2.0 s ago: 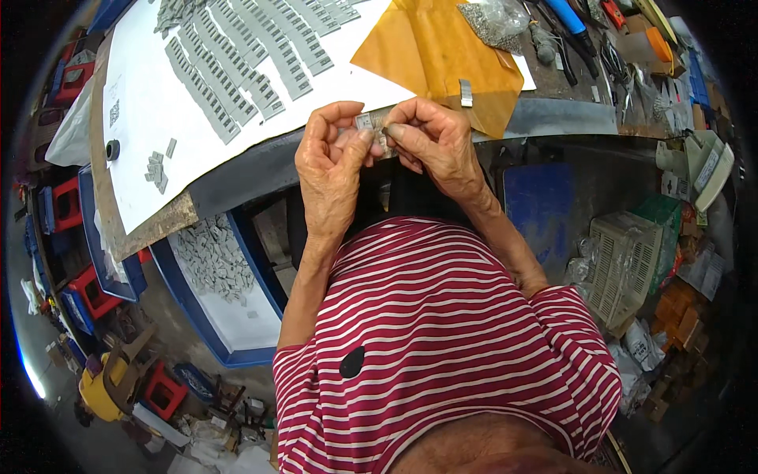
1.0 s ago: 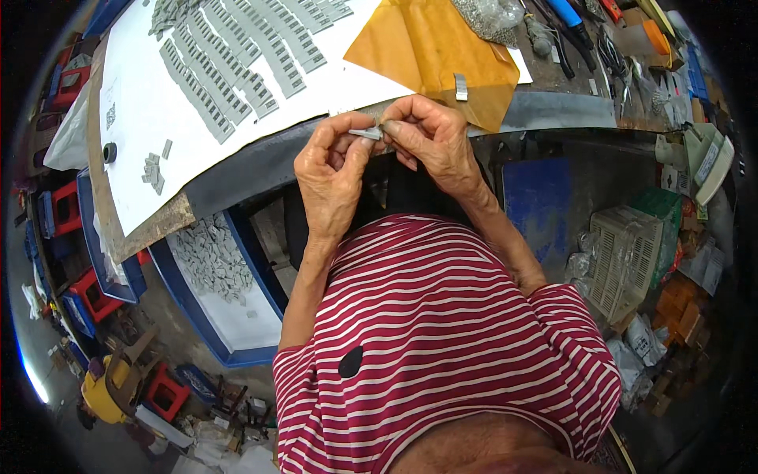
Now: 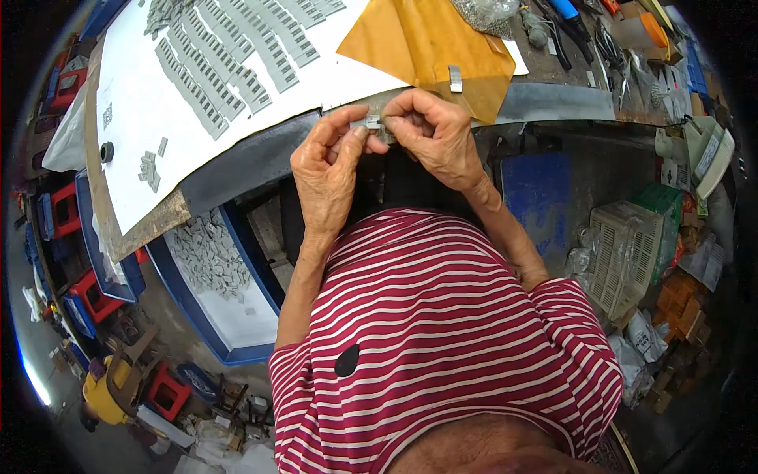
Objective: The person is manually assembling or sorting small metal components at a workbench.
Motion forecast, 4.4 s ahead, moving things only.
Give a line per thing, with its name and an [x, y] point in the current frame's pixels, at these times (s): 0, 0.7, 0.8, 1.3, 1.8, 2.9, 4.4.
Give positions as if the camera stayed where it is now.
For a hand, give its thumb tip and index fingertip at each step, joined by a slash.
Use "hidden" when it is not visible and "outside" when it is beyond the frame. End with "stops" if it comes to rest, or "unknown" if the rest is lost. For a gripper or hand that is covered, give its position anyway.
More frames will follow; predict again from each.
small grey plastic plate: [367, 123] [371, 127] [370, 128] [372, 129] [378, 128] [322, 75] hidden
left hand: [363, 130]/[367, 110] [370, 136]/[369, 115] [370, 135]/[369, 114] [371, 135]/[372, 117] [374, 140]/[370, 119] [323, 85]/[315, 75] [334, 96]/[335, 87]
right hand: [389, 121]/[390, 119] [390, 124]/[388, 123] [387, 124]/[386, 122] [385, 125]/[388, 127] [393, 119]/[392, 123] [413, 114]/[403, 113] [468, 73]/[465, 67]

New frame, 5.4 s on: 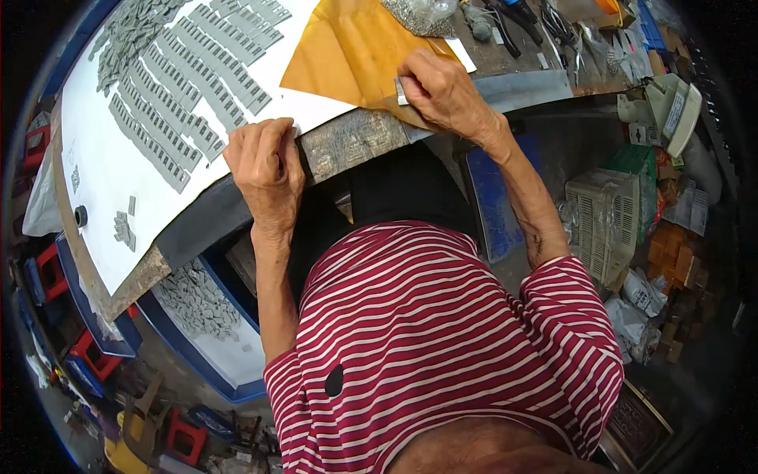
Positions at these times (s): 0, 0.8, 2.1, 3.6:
left hand: [289, 132]/[289, 124] [287, 133]/[289, 125] [290, 133]/[290, 124] [400, 157]/[399, 143]
right hand: [406, 79]/[410, 74] [417, 64]/[419, 70] [401, 72]/[401, 80] [417, 107]/[415, 97]

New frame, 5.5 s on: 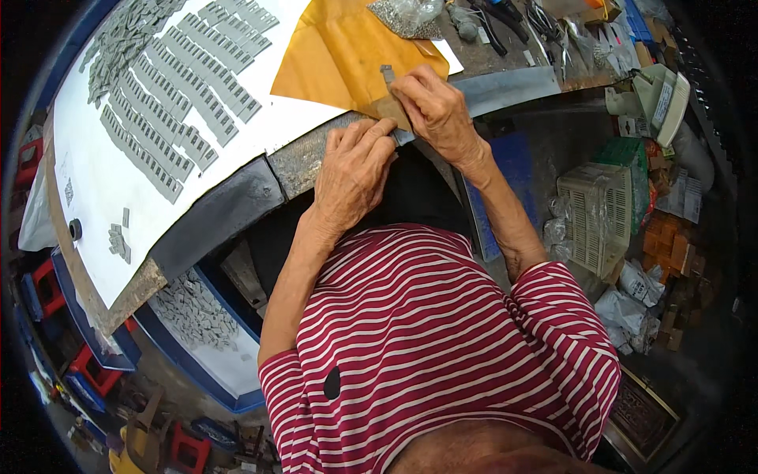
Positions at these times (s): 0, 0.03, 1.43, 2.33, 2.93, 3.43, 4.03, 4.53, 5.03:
tiny metal clip: hidden hidden [350, 135] [340, 152] [331, 159] [325, 164] [327, 164] hidden hidden
right hand: [402, 94]/[399, 87] [401, 95]/[400, 87] [359, 130]/[354, 127] [344, 140]/[346, 149] [340, 148]/[347, 161] [337, 150]/[343, 168] [338, 156]/[344, 172] [324, 167]/[332, 176] [321, 171]/[329, 179]

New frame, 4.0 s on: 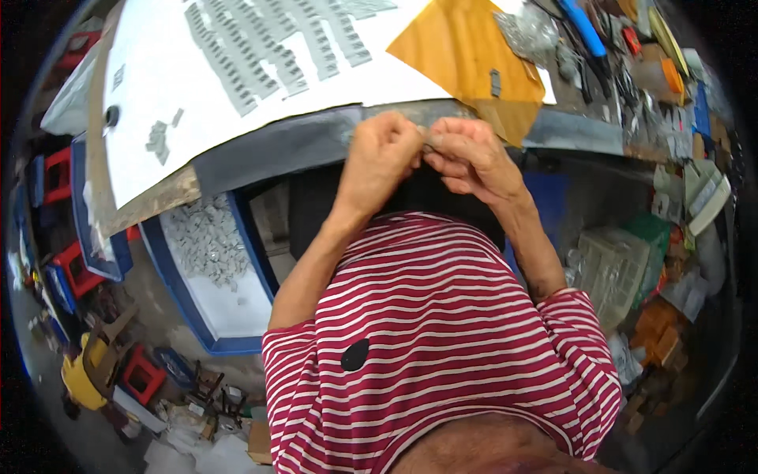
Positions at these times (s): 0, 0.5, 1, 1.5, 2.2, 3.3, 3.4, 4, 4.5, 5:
small grey plastic plate: hidden hidden hidden hidden [413, 123] [413, 125] [415, 124] [417, 131] [421, 141] [421, 141]
left hand: [418, 129]/[419, 145] [400, 136]/[396, 147] [177, 114]/[173, 107] [189, 105]/[184, 104] [405, 119]/[421, 109] [412, 130]/[411, 121] [416, 135]/[413, 122] [407, 135]/[410, 123] [411, 139]/[415, 130] [411, 138]/[419, 132]
right hand: [438, 135]/[437, 151] [420, 140]/[424, 151] [415, 142]/[418, 153] [417, 145]/[418, 151] [430, 122]/[427, 127] [436, 121]/[432, 126] [436, 122]/[432, 125] [436, 129]/[436, 133] [432, 134]/[433, 139] [428, 135]/[425, 141]

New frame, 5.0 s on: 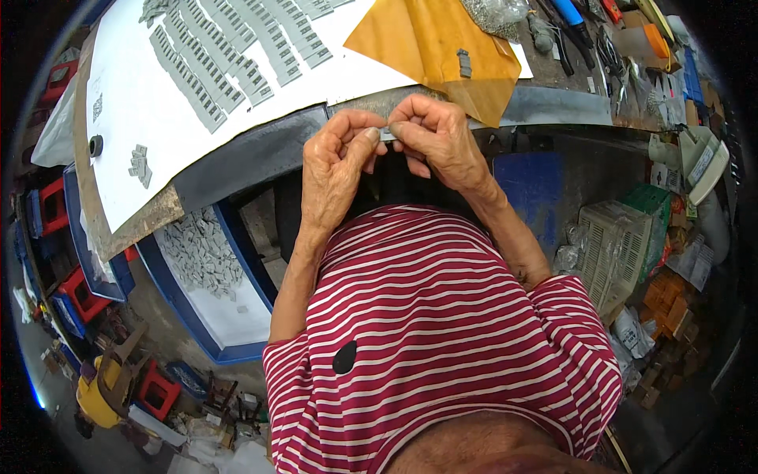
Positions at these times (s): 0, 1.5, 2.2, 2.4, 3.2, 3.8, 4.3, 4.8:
small grey plastic plate: [386, 134] [336, 19] [329, 21] [324, 19] hidden hidden hidden hidden
left hand: [374, 132]/[383, 125] [335, 26]/[327, 18] [325, 29]/[321, 22] [320, 29]/[318, 21] [328, 87]/[328, 77] [299, 144]/[299, 135] [300, 164]/[300, 156] [312, 170]/[314, 163]
right hand: [394, 127]/[392, 133] [454, 113]/[439, 104] [479, 104]/[466, 96] [485, 98]/[472, 90] [471, 58]/[469, 48] [471, 55]/[469, 47] [473, 49]/[476, 47] [471, 43]/[474, 44]

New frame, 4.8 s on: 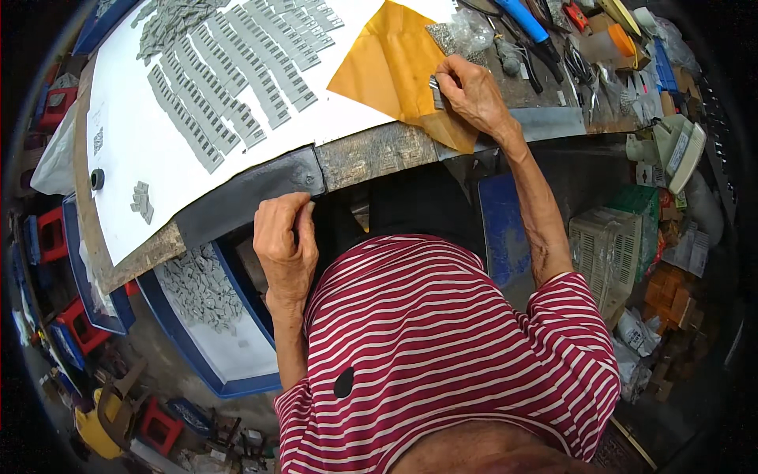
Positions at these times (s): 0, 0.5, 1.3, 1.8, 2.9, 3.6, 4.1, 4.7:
tiny metal clip: hidden hidden hidden hidden [388, 111] [361, 135] [353, 148] [349, 162]
left hand: [305, 205]/[305, 199] [315, 211]/[315, 205] [323, 213]/[325, 208] [328, 219]/[331, 214] [368, 140]/[368, 131] [356, 146]/[352, 138] [341, 156]/[341, 150] [341, 169]/[338, 163]
right hand: [443, 74]/[446, 75] [447, 72]/[449, 68] [437, 71]/[441, 67] [439, 67]/[442, 62] [397, 106]/[395, 115] [371, 133]/[373, 135] [362, 141]/[358, 153] [355, 150]/[362, 162]

